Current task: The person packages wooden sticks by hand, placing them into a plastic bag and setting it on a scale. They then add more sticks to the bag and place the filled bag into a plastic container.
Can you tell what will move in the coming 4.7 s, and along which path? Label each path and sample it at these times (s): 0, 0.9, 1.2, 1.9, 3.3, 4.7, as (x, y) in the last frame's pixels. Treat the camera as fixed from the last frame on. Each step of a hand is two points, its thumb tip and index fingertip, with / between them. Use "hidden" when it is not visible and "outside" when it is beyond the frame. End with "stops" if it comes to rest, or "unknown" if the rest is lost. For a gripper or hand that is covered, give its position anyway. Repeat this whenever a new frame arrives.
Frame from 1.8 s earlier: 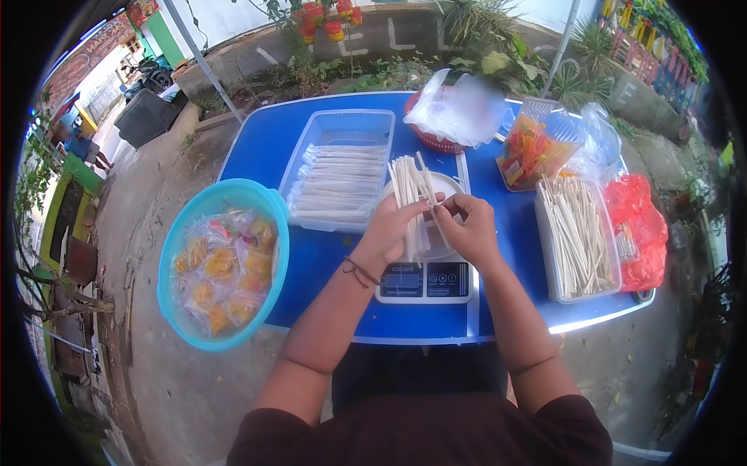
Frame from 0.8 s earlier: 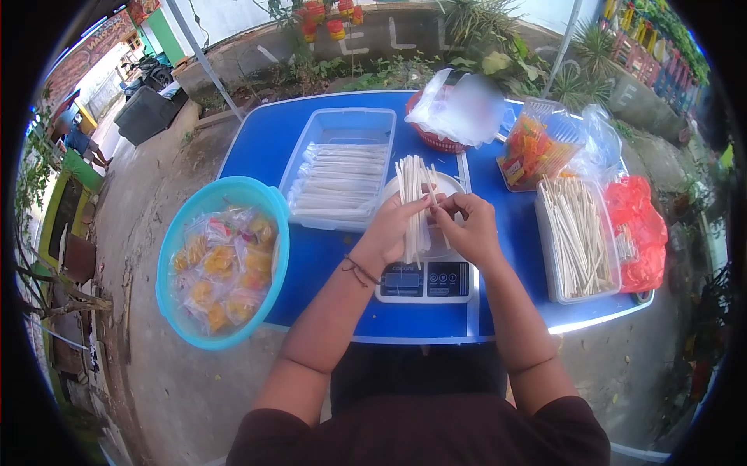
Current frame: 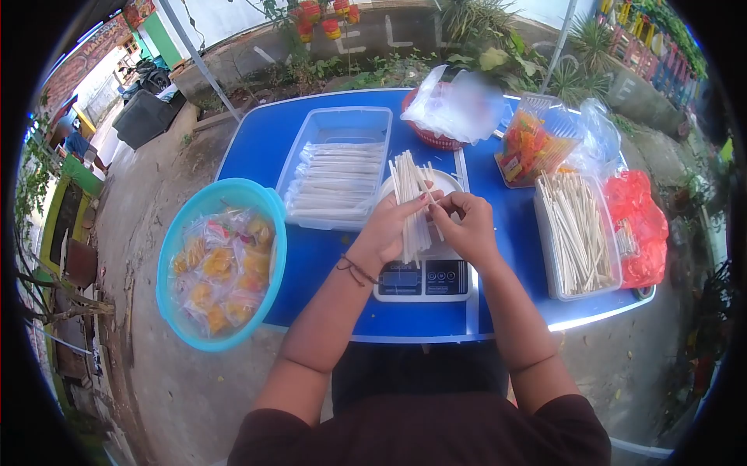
bundle of wooden sticks: (412, 202) (411, 201) (409, 201) (394, 199) stops
left hand: (422, 196)/(431, 184) (421, 193)/(433, 182) (418, 192)/(430, 182) (395, 181)/(404, 172) (411, 186)/(425, 174) (403, 182)/(412, 172)
right hand: (433, 208)/(437, 210) (425, 214)/(435, 214) (432, 208)/(438, 210) (442, 202)/(452, 203) (429, 213)/(436, 206) (447, 198)/(450, 204)

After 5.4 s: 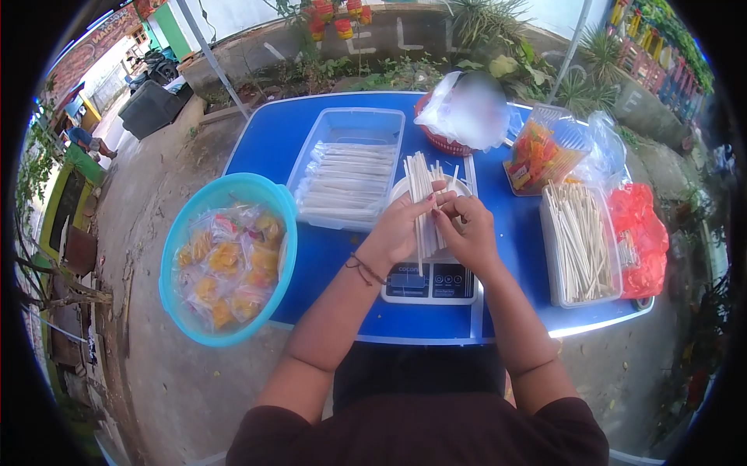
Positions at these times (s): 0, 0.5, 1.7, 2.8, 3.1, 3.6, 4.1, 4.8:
bundle of wooden sticks: (421, 204) (421, 205) (411, 199) (407, 199) (406, 199) (415, 200) (407, 197) (406, 191)
left hand: (430, 195)/(444, 184) (433, 199)/(442, 190) (423, 189)/(430, 180) (415, 187)/(425, 179) (416, 188)/(422, 177) (425, 193)/(435, 182) (413, 184)/(426, 179) (410, 177)/(419, 182)
right hand: (439, 215)/(444, 217) (442, 212)/(447, 215) (457, 205)/(463, 210) (453, 208)/(459, 212) (454, 208)/(460, 211) (437, 219)/(441, 218) (450, 208)/(462, 206) (407, 257)/(433, 225)

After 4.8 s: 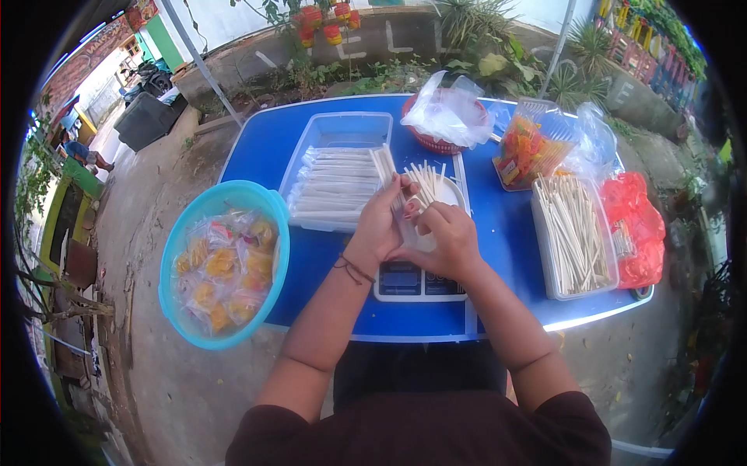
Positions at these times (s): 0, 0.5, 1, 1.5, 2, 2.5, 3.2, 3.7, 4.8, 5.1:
bundle of wooden sticks: (393, 191) (419, 176) (554, 204) (561, 217) hidden hidden hidden hidden hidden hidden
small clear plastic bag: hidden hidden hidden hidden hidden hidden (457, 119) (454, 180) (397, 257) (397, 257)
left hand: (397, 177)/(406, 181) (421, 166)/(436, 173) (560, 214)/(557, 203) (559, 235)/(559, 220) (433, 225)/(433, 199) (412, 210)/(414, 181) (434, 176)/(439, 146) (452, 206)/(451, 187) (421, 240)/(418, 224) (424, 242)/(417, 225)
right hand: (396, 256)/(421, 223) (434, 214)/(437, 182) (562, 236)/(566, 216) (571, 234)/(572, 216) (449, 213)/(454, 193) (434, 205)/(434, 186) (490, 141)/(485, 119) (491, 170)/(503, 153) (431, 217)/(432, 193) (428, 215)/(434, 197)

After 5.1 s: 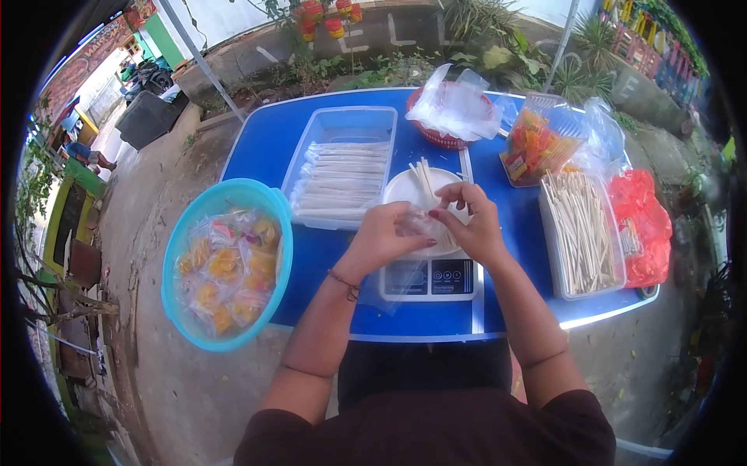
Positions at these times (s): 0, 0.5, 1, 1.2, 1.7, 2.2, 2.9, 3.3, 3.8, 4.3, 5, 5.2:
small clear plastic bag: (403, 256) (407, 245) (411, 237) (410, 226) (416, 220) (417, 221) (424, 222) (421, 221) (428, 250) (425, 246) stops
pair of wooden chopsticks: hidden hidden hidden hidden (438, 191) (437, 190) (434, 183) (452, 185) (511, 169) (466, 187) (462, 205) (446, 228)
left hand: (430, 241)/(423, 223) (431, 239)/(426, 224) (428, 225)/(422, 214) (419, 207)/(415, 209) (415, 202)/(421, 202) (411, 199)/(419, 199) (415, 203)/(426, 199) (423, 213)/(428, 206) (446, 247)/(444, 240) (440, 237)/(446, 219) (438, 235)/(447, 224) (433, 225)/(443, 218)
right hand: (435, 213)/(441, 194) (451, 202)/(456, 197) (454, 201)/(455, 194) (447, 210)/(458, 209) (449, 208)/(454, 211) (449, 206)/(454, 208) (448, 207)/(448, 205) (449, 195)/(453, 200) (504, 173)/(499, 176) (460, 190)/(462, 174) (471, 181)/(486, 148) (462, 190)/(461, 166)

